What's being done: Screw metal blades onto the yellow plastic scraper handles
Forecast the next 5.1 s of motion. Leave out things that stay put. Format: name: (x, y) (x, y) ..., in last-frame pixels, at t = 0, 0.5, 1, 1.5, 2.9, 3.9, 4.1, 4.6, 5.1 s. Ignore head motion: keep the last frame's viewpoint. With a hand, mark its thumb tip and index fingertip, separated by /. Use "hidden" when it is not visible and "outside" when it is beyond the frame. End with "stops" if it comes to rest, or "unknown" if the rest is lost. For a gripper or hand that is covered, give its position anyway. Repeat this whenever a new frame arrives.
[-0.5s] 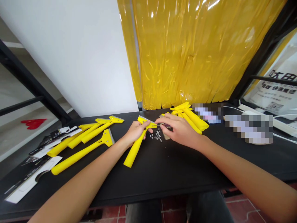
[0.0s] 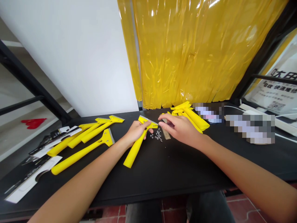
left hand: (152, 121)/(153, 132) (155, 123)/(155, 135) (157, 125)/(158, 138) (156, 124)/(156, 137) (156, 125)/(154, 137) (156, 126)/(155, 136) (156, 126)/(157, 133) stops
right hand: (162, 124)/(159, 121) (165, 120)/(162, 119) (167, 117)/(164, 116) (168, 119)/(162, 113) (166, 119)/(162, 117) (167, 122)/(161, 115) (167, 122)/(161, 115) (165, 120)/(162, 112) (166, 120)/(162, 114)

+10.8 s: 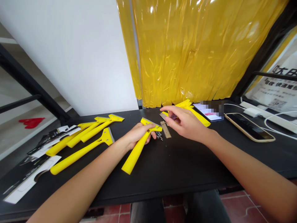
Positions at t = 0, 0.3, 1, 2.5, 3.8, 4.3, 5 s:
yellow scraper with metal blade: (140, 145) (140, 144) (141, 145) (147, 127) (152, 129) (147, 142) (141, 140)
small screwdriver: (169, 118) (171, 118) (171, 117) (168, 113) (167, 113) (163, 118) (175, 109)
left hand: (157, 125)/(157, 132) (156, 124)/(155, 134) (156, 122)/(156, 135) (151, 124)/(156, 118) (157, 130)/(164, 118) (162, 125)/(161, 131) (154, 122)/(152, 127)
right hand: (167, 120)/(161, 112) (171, 117)/(164, 108) (169, 115)/(165, 109) (162, 116)/(167, 124) (161, 123)/(165, 124) (163, 124)/(163, 122) (170, 111)/(171, 109)

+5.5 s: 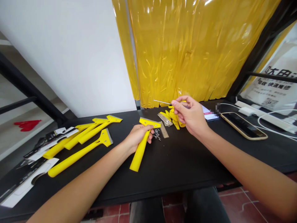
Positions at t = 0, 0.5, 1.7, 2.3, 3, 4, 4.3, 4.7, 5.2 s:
yellow scraper with metal blade: (142, 144) (143, 144) (143, 145) (142, 145) (138, 142) (134, 142) (136, 142) (133, 134) (135, 131)
small screwdriver: (173, 104) (170, 114) (168, 117) (169, 117) (169, 115) (168, 116) (168, 117) (170, 110) (170, 113)
left hand: (155, 127)/(154, 133) (155, 127)/(154, 133) (156, 128)/(155, 134) (155, 128)/(155, 134) (152, 125)/(151, 132) (151, 123)/(152, 130) (153, 126)/(153, 131) (150, 129)/(150, 129) (146, 130)/(150, 125)
right hand: (173, 102)/(177, 103) (168, 110)/(167, 114) (165, 113)/(167, 119) (167, 117)/(167, 112) (166, 117)/(165, 118) (166, 113)/(167, 119) (166, 113)/(166, 118) (173, 103)/(172, 109) (169, 107)/(170, 111)

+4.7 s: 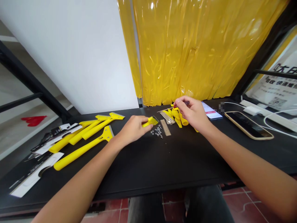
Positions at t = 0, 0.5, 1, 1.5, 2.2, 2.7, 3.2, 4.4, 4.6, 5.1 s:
yellow scraper with metal blade: (135, 131) (137, 128) (139, 127) (137, 135) (142, 139) (143, 141) (143, 142) (144, 141) (145, 141) (147, 145)
small screwdriver: (173, 108) (173, 111) (172, 111) (172, 110) (170, 113) (169, 113) (168, 117) (168, 117) (168, 118) (171, 118)
left hand: (152, 126)/(152, 127) (148, 127)/(151, 122) (152, 125)/(154, 123) (153, 121)/(153, 120) (159, 123)/(157, 123) (161, 125)/(159, 125) (161, 126)/(159, 127) (162, 128)/(161, 128) (163, 128)/(162, 128) (166, 131)/(164, 129)
right hand: (176, 101)/(175, 107) (172, 104)/(172, 109) (172, 105)/(172, 110) (174, 107)/(173, 109) (168, 113)/(168, 114) (169, 111)/(169, 112) (166, 117)/(166, 118) (167, 118)/(165, 117) (165, 119)/(165, 117) (170, 115)/(167, 113)

